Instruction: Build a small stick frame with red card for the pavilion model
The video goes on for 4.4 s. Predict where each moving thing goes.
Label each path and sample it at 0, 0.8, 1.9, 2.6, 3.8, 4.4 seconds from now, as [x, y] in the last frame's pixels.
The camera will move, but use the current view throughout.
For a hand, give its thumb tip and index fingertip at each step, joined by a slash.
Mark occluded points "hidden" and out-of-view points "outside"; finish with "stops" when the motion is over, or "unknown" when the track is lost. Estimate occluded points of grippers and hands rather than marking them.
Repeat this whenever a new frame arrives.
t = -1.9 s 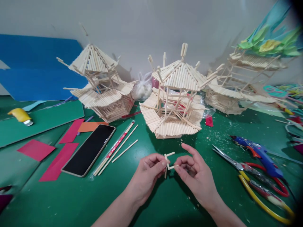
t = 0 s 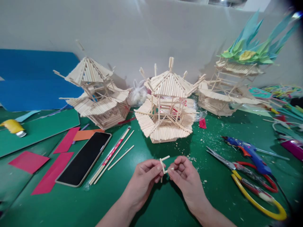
right hand: [170, 169]/[176, 165] [170, 169]/[176, 165] [169, 169]/[176, 166] [170, 170]/[176, 167] [169, 169]/[171, 170] [168, 170]/[171, 171]

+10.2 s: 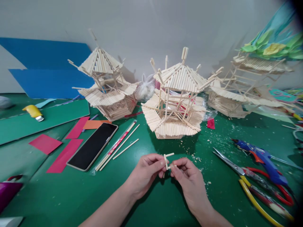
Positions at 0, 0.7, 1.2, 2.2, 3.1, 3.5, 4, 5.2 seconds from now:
right hand: [172, 165]/[174, 167] [172, 166]/[174, 167] [172, 166]/[174, 167] [172, 166]/[174, 167] [172, 166]/[174, 167] [174, 166]/[175, 162] [176, 166]/[173, 165] [187, 161]/[180, 156]

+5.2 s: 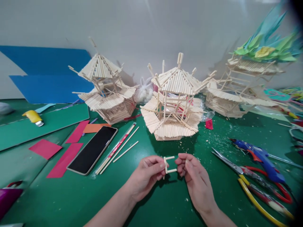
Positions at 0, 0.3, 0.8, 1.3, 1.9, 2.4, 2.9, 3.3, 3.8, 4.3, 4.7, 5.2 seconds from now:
small U-shaped stick frame: [168, 165] [169, 168] [168, 157] [168, 157] [167, 158] [166, 157] [166, 160] stops
short wooden stick: [164, 176] [164, 176] [164, 176] [167, 172] [171, 185] stops
left hand: [168, 164]/[166, 167] [169, 165]/[167, 170] [167, 154]/[167, 161] [165, 155]/[165, 162] [167, 164]/[169, 150] [166, 164]/[166, 153] [167, 169]/[166, 156] [166, 164]/[166, 157] stops
right hand: [186, 161]/[180, 156] [182, 158]/[177, 156] [184, 157]/[180, 154] [173, 182]/[167, 176] [175, 186]/[167, 182] [174, 157]/[169, 154] [173, 162]/[170, 155] [172, 163]/[169, 155] [172, 163]/[169, 155] [173, 163]/[169, 155] [173, 163]/[169, 155] [174, 166]/[173, 168]

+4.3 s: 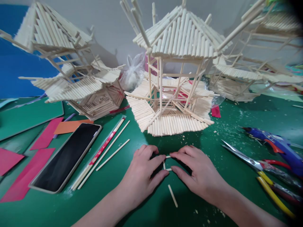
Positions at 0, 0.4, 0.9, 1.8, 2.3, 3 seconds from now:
small folded red card: [216, 112] [216, 112] [216, 112] [216, 112] [216, 112] [231, 103]
left hand: [166, 169]/[168, 159] [166, 168]/[167, 159] [166, 169]/[168, 160] [168, 173]/[169, 157] [166, 171]/[170, 159] [161, 162]/[165, 153]
right hand: [175, 167]/[169, 156] [175, 167]/[170, 156] [176, 170]/[175, 173] [188, 154]/[181, 151] [234, 121]/[228, 115] [233, 104]/[225, 110]

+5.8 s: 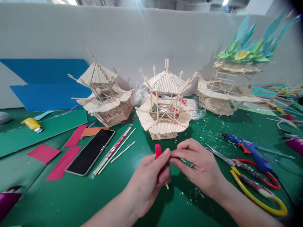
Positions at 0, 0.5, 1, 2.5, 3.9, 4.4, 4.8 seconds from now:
small folded red card: [159, 152] [143, 141] [166, 151] [173, 161] [175, 162] [177, 159] [169, 156]
left hand: [170, 149]/[164, 177] [151, 140]/[157, 142] [172, 147]/[175, 157] [174, 155]/[170, 169] [176, 163]/[170, 178] [168, 162]/[172, 159] [169, 156]/[171, 156]

